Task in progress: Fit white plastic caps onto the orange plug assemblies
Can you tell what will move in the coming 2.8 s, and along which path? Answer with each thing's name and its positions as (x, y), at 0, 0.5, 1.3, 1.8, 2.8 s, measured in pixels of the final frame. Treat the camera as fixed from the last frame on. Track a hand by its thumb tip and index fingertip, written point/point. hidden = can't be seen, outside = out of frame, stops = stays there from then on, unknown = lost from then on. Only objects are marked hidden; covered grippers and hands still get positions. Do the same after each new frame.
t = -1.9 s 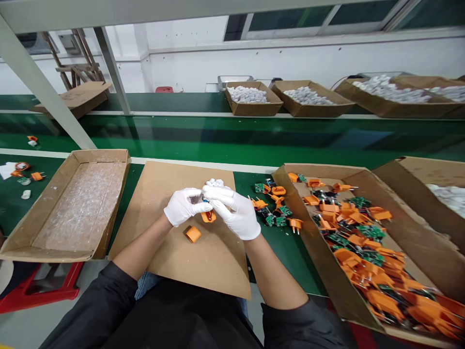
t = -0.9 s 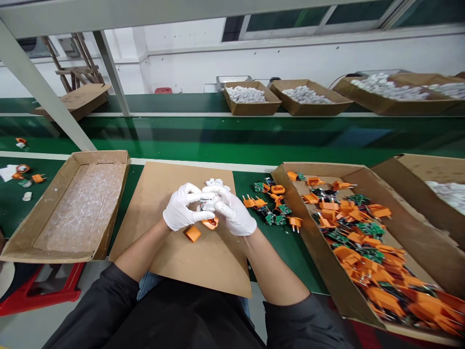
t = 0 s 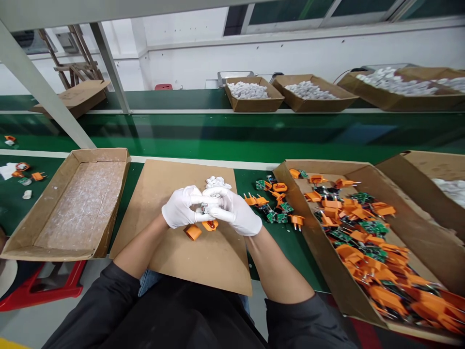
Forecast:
orange plug assembly with circuit board: (210, 223) (207, 219) (210, 221) (209, 185) (194, 184)
white plastic cap: (207, 208) (208, 207) (210, 205) (210, 196) (205, 197)
left hand: (218, 218)/(208, 208) (212, 212)/(206, 206) (216, 210)/(212, 201) (210, 195)/(219, 207) unknown
right hand: (207, 210)/(202, 198) (204, 211)/(201, 198) (219, 197)/(207, 192) (211, 198)/(213, 186) (201, 200)/(203, 198)

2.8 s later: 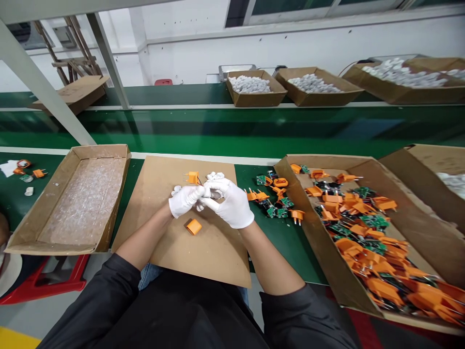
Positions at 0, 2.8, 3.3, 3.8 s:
right hand: (202, 195)/(203, 193) (206, 196)/(203, 180) (202, 195)/(200, 188) (201, 198)/(199, 190)

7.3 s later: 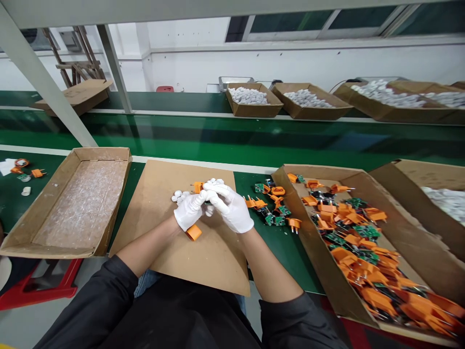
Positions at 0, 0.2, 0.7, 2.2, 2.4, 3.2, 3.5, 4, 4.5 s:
orange plug assembly with circuit board: (198, 188) (196, 189) (193, 193) (184, 181) (201, 139) (194, 148) stops
white plastic cap: hidden hidden (209, 192) hidden (205, 147) (196, 154) stops
left hand: (205, 191)/(209, 213) (210, 194)/(210, 213) (211, 195)/(208, 190) (196, 175)/(202, 193) (177, 165)/(194, 174) (173, 163)/(185, 170) (175, 165)/(184, 170) (192, 182)/(194, 176) (192, 182)/(194, 182)
right hand: (208, 196)/(202, 188) (212, 196)/(201, 191) (217, 194)/(209, 186) (202, 184)/(198, 177) (209, 152)/(208, 147) (213, 172)/(213, 168) (209, 179)/(210, 177) (213, 172)/(214, 174) (201, 181)/(201, 180)

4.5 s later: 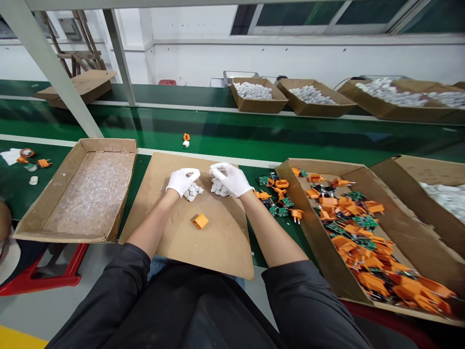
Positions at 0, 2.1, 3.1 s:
orange plug assembly with circuit board: (268, 195) (268, 195) (207, 183)
left hand: (199, 174)/(200, 174) (212, 180)/(212, 188) (211, 169)/(215, 176)
right hand: (209, 173)/(208, 172) (272, 199)/(268, 180) (226, 168)/(226, 154)

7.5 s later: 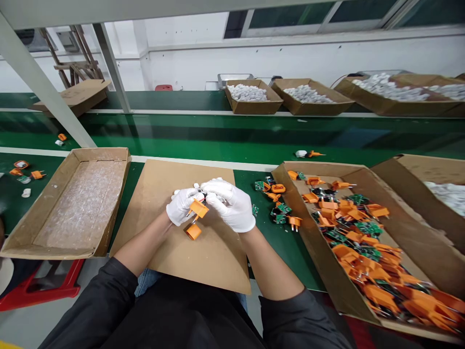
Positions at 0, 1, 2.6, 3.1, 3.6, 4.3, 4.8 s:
orange plug assembly with circuit board: (199, 207) (211, 212) (210, 211) (210, 217) (212, 219) (212, 214) (207, 214)
left hand: (204, 194)/(201, 201) (214, 203)/(205, 197) (211, 203)/(211, 198) (213, 209)/(206, 198) (216, 211)/(208, 200) (214, 207)/(211, 198) (210, 201)/(204, 196)

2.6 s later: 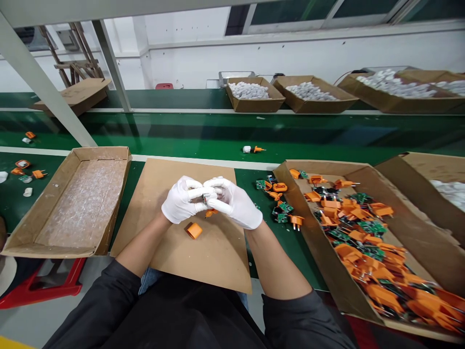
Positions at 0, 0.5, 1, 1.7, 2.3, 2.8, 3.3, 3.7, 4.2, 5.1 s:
orange plug assembly with circuit board: (211, 210) (210, 215) (212, 218) (212, 213) (208, 213) (202, 176) (197, 177) (197, 177) (194, 180) (192, 182)
white plastic cap: (210, 196) (208, 198) (208, 200) (209, 197) (202, 195) (211, 188) (204, 189) (204, 190) (201, 191) hidden
left hand: (211, 202)/(212, 197) (213, 208)/(207, 197) (216, 210)/(208, 199) (214, 206)/(211, 197) (210, 200)/(205, 195) unknown

